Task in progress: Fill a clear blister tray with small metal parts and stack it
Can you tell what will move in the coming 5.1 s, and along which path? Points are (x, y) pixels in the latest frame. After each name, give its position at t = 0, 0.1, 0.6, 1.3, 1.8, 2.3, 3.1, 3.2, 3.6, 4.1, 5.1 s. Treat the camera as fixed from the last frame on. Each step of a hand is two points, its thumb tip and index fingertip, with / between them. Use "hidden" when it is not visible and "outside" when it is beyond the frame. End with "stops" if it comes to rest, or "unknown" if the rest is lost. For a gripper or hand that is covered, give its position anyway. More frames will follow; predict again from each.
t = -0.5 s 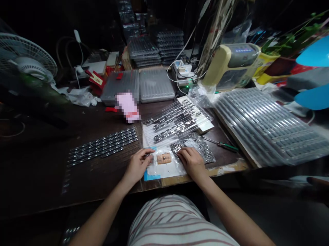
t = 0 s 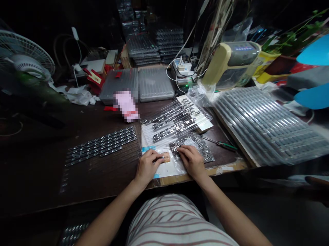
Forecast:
small black and silver metal part: (157, 159) (157, 159) (151, 158) (149, 156) hidden hidden hidden hidden hidden hidden hidden
small black and silver metal part: hidden hidden hidden hidden hidden hidden (142, 122) (144, 122) (144, 139) (159, 158) (149, 158)
left hand: (164, 158)/(164, 155) (164, 158)/(164, 155) (158, 154)/(159, 153) (158, 152)/(158, 151) (170, 158)/(171, 156) (168, 157)/(169, 156) (141, 123)/(143, 122) (144, 121)/(145, 121) (145, 138)/(149, 135) (163, 158)/(164, 155) (156, 154)/(158, 152)
right hand: (181, 152)/(177, 150) (181, 152)/(176, 150) (162, 157)/(162, 156) (179, 152)/(177, 152) (184, 150)/(180, 149) (180, 151)/(176, 149) (174, 156)/(170, 148) (182, 159)/(177, 151) (180, 152)/(177, 149) (182, 152)/(179, 151) (167, 155)/(164, 150)

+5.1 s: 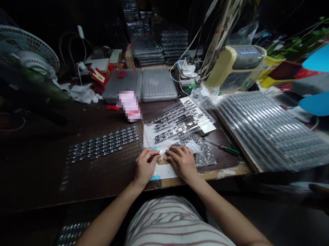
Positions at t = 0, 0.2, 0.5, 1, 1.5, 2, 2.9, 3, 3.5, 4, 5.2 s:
small black and silver metal part: (151, 159) (151, 159) (160, 159) (149, 153) (138, 147) (135, 134) hidden hidden hidden hidden hidden
left hand: (159, 155)/(160, 153) (159, 154)/(160, 153) (168, 155)/(169, 154) (171, 159)/(172, 158) (147, 144)/(147, 144) (140, 132)/(141, 132) (160, 158)/(162, 157) (162, 158)/(164, 156) (165, 159)/(166, 157) (157, 154)/(158, 152) (167, 156)/(168, 153)
right hand: (169, 157)/(166, 151) (176, 157)/(173, 154) (178, 155)/(177, 156) (182, 154)/(178, 153) (168, 158)/(169, 158) (164, 159)/(162, 155) (181, 154)/(179, 151) (179, 154)/(178, 149) (185, 153)/(179, 148) (163, 158)/(162, 157) (180, 154)/(178, 155)

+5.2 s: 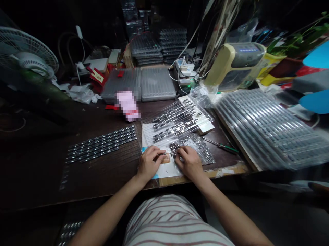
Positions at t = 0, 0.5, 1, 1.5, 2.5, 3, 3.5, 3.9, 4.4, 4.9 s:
small black and silver metal part: (156, 158) (147, 153) (138, 148) (108, 149) hidden hidden hidden hidden hidden hidden
small black and silver metal part: hidden hidden hidden hidden (143, 154) (158, 159) (159, 159) (150, 158) (150, 156) hidden
left hand: (164, 155)/(166, 152) (169, 158)/(170, 156) (146, 144)/(147, 143) (115, 143)/(116, 143) (147, 154)/(149, 151) (162, 159)/(163, 156) (161, 157)/(163, 156) (157, 154)/(159, 153) (158, 151)/(160, 150) (169, 159)/(170, 156)
right hand: (178, 153)/(176, 154) (180, 153)/(177, 153) (166, 156)/(166, 157) (161, 158)/(159, 157) (165, 154)/(167, 151) (174, 153)/(169, 150) (168, 155)/(169, 155) (166, 156)/(163, 152) (171, 157)/(170, 155) (174, 154)/(172, 154)

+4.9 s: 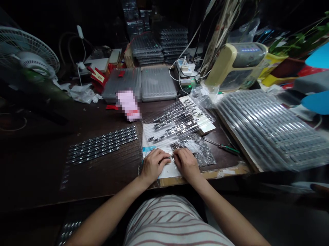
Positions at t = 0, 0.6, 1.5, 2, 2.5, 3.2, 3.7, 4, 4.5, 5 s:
small black and silver metal part: hidden hidden (146, 139) (146, 156) (159, 159) (148, 157) (150, 155) (145, 153) (137, 148) (130, 145)
left hand: (170, 159)/(171, 156) (170, 158)/(172, 157) (151, 138)/(150, 139) (153, 154)/(156, 152) (164, 159)/(165, 156) (155, 153)/(157, 151) (158, 151)/(159, 150) (170, 158)/(171, 156) (170, 159)/(171, 158) (138, 141)/(138, 141)
right hand: (175, 154)/(173, 154) (174, 155)/(171, 153) (172, 159)/(170, 157) (177, 155)/(174, 154) (178, 155)/(175, 154) (161, 157)/(160, 156) (172, 157)/(172, 157) (177, 155)/(176, 157) (179, 154)/(174, 153) (163, 158)/(162, 157)

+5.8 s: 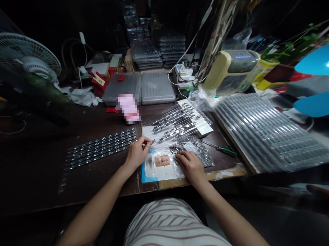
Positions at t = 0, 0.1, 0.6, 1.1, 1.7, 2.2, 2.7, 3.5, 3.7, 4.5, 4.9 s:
small black and silver metal part: (153, 141) (148, 145) (158, 161) (159, 161) (148, 159) (155, 158) (142, 154) (124, 148) (122, 150) hidden hidden
small black and silver metal part: hidden hidden hidden hidden hidden hidden hidden hidden hidden (144, 150) (148, 160)
left hand: (151, 143)/(152, 142) (149, 146)/(153, 143) (162, 160)/(163, 158) (163, 161)/(164, 160) (155, 155)/(155, 154) (162, 155)/(163, 153) (168, 160)/(169, 159) (130, 144)/(130, 144) (128, 145)/(129, 144) (145, 148)/(150, 145) (152, 159)/(155, 157)
right hand: (178, 158)/(175, 156) (177, 156)/(174, 154) (181, 155)/(176, 153) (173, 157)/(173, 158) (171, 157)/(167, 150) (177, 155)/(176, 154) (181, 155)/(179, 155) (176, 154)/(177, 156) (174, 157)/(174, 154) (170, 156)/(168, 156) (161, 160)/(160, 157)

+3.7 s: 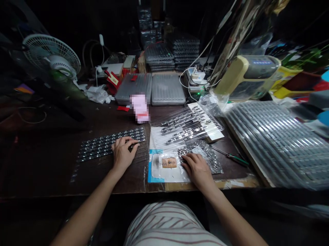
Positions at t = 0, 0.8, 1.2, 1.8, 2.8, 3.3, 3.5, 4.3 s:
small black and silver metal part: hidden (153, 150) (156, 161) (162, 161) (158, 161) (158, 161) (158, 159) hidden
left hand: (137, 144)/(138, 142) (154, 148)/(159, 146) (161, 160)/(163, 158) (166, 160)/(168, 157) (164, 157)/(167, 155) (165, 158)/(166, 155) (166, 156)/(168, 154) (176, 163)/(178, 162)
right hand: (182, 161)/(182, 157) (179, 159)/(176, 159) (169, 162)/(168, 159) (187, 160)/(185, 157) (171, 161)/(171, 160) (172, 162)/(169, 157) (186, 161)/(182, 157) (191, 158)/(186, 154)

